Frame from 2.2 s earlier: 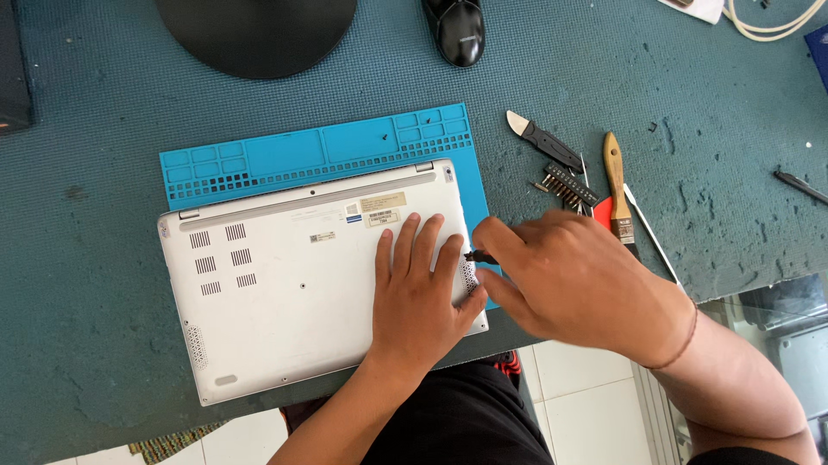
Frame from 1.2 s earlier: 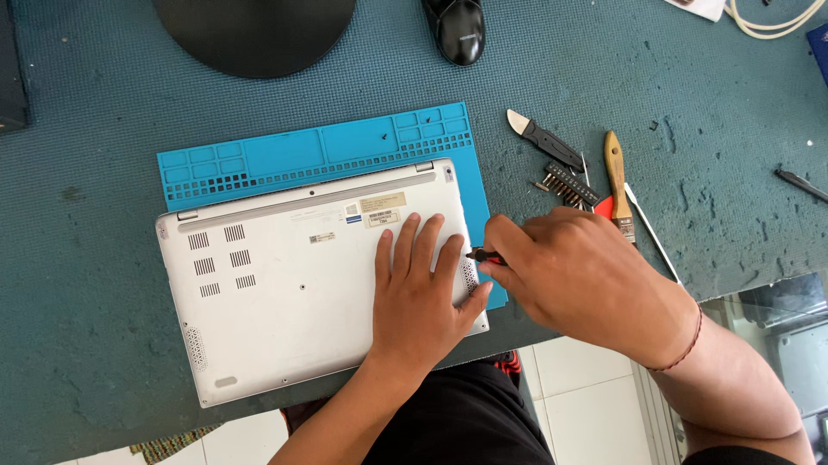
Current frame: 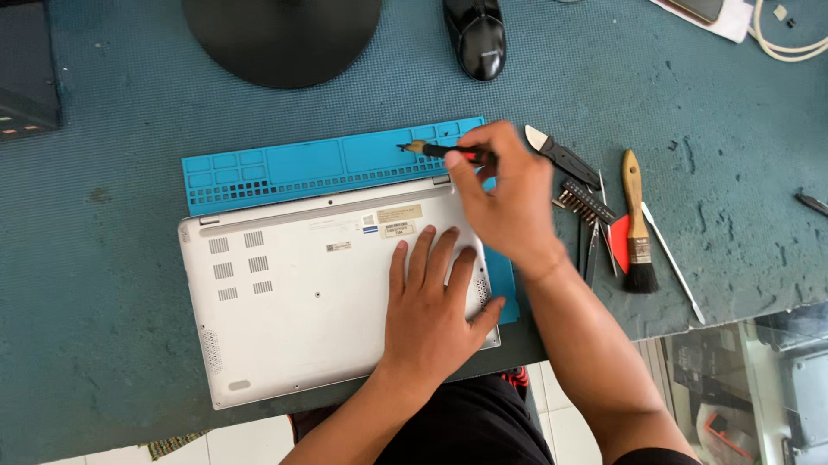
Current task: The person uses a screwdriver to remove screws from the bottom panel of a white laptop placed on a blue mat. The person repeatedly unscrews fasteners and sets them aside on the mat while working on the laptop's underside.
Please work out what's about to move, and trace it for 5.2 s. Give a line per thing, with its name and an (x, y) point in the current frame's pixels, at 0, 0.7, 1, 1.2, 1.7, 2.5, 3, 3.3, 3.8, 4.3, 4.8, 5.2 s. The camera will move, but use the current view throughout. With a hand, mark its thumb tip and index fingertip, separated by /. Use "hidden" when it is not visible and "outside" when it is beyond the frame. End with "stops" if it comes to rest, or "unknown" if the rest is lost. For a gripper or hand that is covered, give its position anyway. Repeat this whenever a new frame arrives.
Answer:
black and red screwdriver: (453, 152) (453, 180) (444, 189) (437, 198) (366, 277) (308, 319) (306, 320) (291, 328) (260, 332) (266, 320) (218, 313) (161, 333)
white laptop: (339, 292) (339, 292) (338, 287) (354, 285) (364, 279) (376, 271) stops
small black screw: (401, 149) (380, 194) (374, 207) (370, 223) (293, 310) (228, 346) (225, 347) (212, 355) (187, 363) (196, 366) (146, 359) (125, 366)
left hand: (497, 300)/(470, 252) (227, 300)/(183, 278) (237, 316)/(188, 280) (267, 318)/(214, 290) (280, 316)/(214, 273) (232, 349)/(226, 350) (228, 345)/(224, 350) (220, 352)/(216, 357) (212, 361)/(204, 357) (221, 364)/(208, 360) (197, 348)/(180, 334) (245, 341)/(211, 319)
right hand: (453, 156)/(465, 146) (475, 151)/(492, 193) (464, 155)/(487, 202) (453, 165)/(476, 205) (373, 260)/(393, 270) (321, 306)/(331, 307) (321, 313)/(330, 305) (303, 332)/(308, 313) (281, 334)/(278, 323) (281, 312)/(283, 298) (222, 319)/(219, 288) (174, 332)/(133, 320)

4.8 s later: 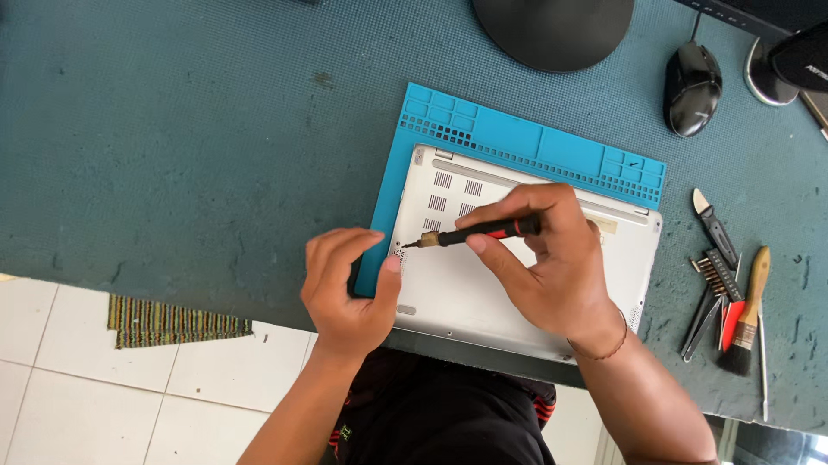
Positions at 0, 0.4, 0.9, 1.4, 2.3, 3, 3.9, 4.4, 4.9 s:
black and red screwdriver: (475, 232) (427, 229) (397, 240) (398, 240) (400, 239) (395, 243) hidden hidden hidden
left hand: (392, 257)/(383, 238) (419, 269)/(390, 236) stops
right hand: (469, 240)/(496, 211) (430, 232)/(417, 206) (405, 242)/(377, 223) (400, 238)/(402, 239) (378, 256)/(416, 231) (403, 243)/(391, 228) (378, 250)/(408, 240) (378, 248)/(423, 240) (378, 249)/(415, 240)

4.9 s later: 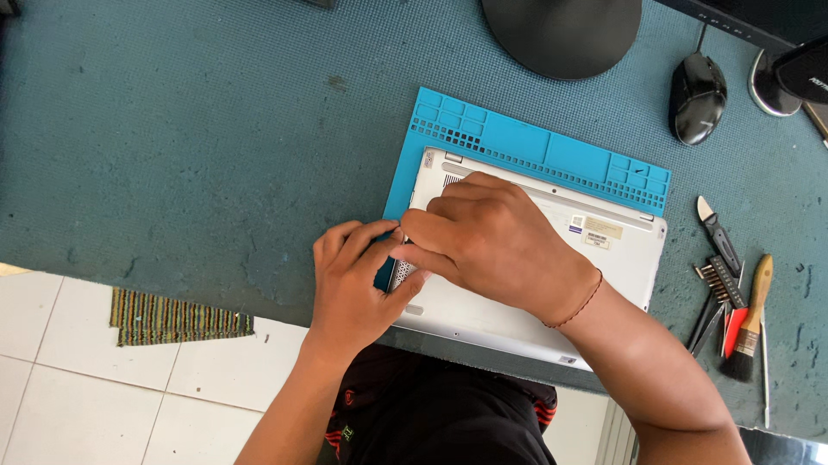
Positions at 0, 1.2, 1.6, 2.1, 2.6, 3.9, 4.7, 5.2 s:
black and red screwdriver: hidden (415, 233) (420, 233) (414, 238) (416, 237) (517, 245) (686, 227) (716, 201)
left hand: (425, 267)/(406, 239) (422, 269)/(403, 239) (429, 269)/(409, 241) (423, 268)/(406, 238) (422, 264)/(407, 242) (431, 270)/(414, 244) (438, 253)/(422, 246) (523, 251)/(553, 251)
right hand: (393, 246)/(430, 238) (416, 242)/(406, 212) (396, 243)/(441, 225) (391, 243)/(442, 238) (393, 240)/(436, 231) (519, 250)/(529, 238) (727, 217)/(720, 226) (745, 200)/(737, 205)

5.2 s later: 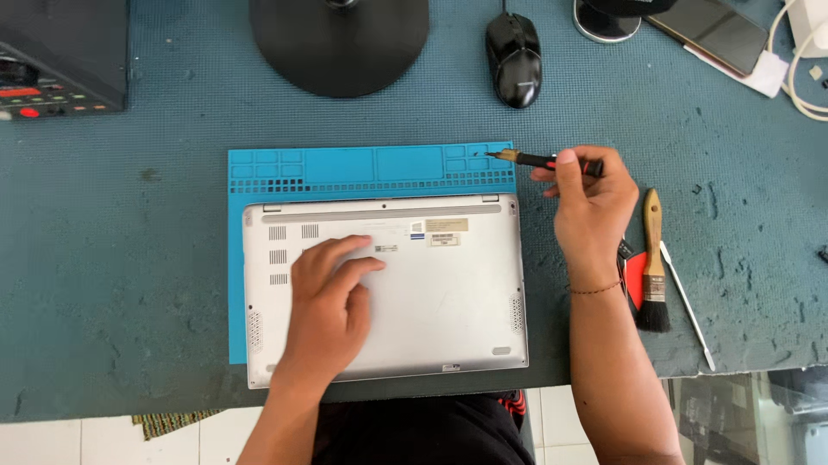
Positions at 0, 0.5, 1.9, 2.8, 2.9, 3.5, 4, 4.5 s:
black and red screwdriver: (545, 161) (515, 180) (447, 258) (441, 265) (441, 264) (436, 273) (395, 282) (355, 287)
small black screw: (475, 154) hidden (385, 293) (381, 298) (380, 298) (386, 303) (361, 296) (365, 286)
left hand: (354, 280)/(380, 271) (398, 281)/(392, 248) (382, 283)/(368, 298) (381, 292)/(366, 305) (379, 292)/(365, 305) (382, 300)/(355, 320) (380, 326)/(337, 280) (372, 318)/(344, 289)
right hand: (568, 152)/(565, 158) (540, 168)/(536, 177) (476, 241)/(462, 239) (469, 251)/(460, 248) (469, 253)/(459, 248) (456, 258)/(451, 258) (397, 292)/(406, 254) (359, 294)/(345, 262)

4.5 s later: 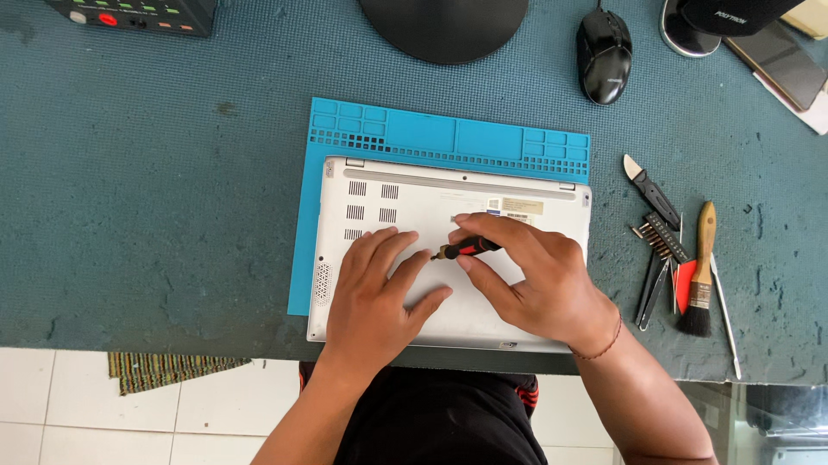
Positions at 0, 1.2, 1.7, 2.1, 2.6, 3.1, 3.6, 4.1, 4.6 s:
black and red screwdriver: (466, 248) (442, 253) stops
right hand: (464, 257)/(463, 222) (439, 260)/(424, 236) (434, 250)/(427, 238) (446, 258)/(420, 234) (443, 261)/(418, 243) (441, 263)/(414, 244) (438, 261)/(414, 245) (444, 258)/(427, 234) (436, 259)/(416, 232)

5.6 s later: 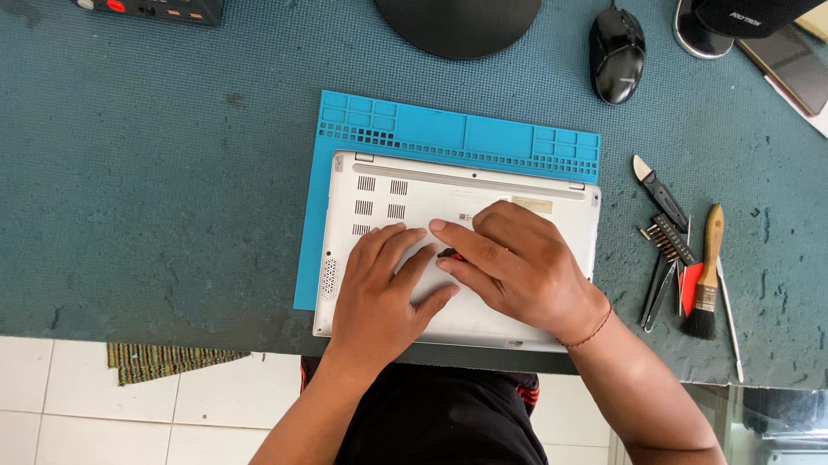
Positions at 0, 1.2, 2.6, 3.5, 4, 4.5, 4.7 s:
right hand: (445, 255)/(434, 229) (455, 261)/(429, 236) (457, 263)/(432, 234) (454, 262)/(438, 235) (453, 258)/(434, 244) (446, 267)/(432, 248) (461, 260)/(437, 237)

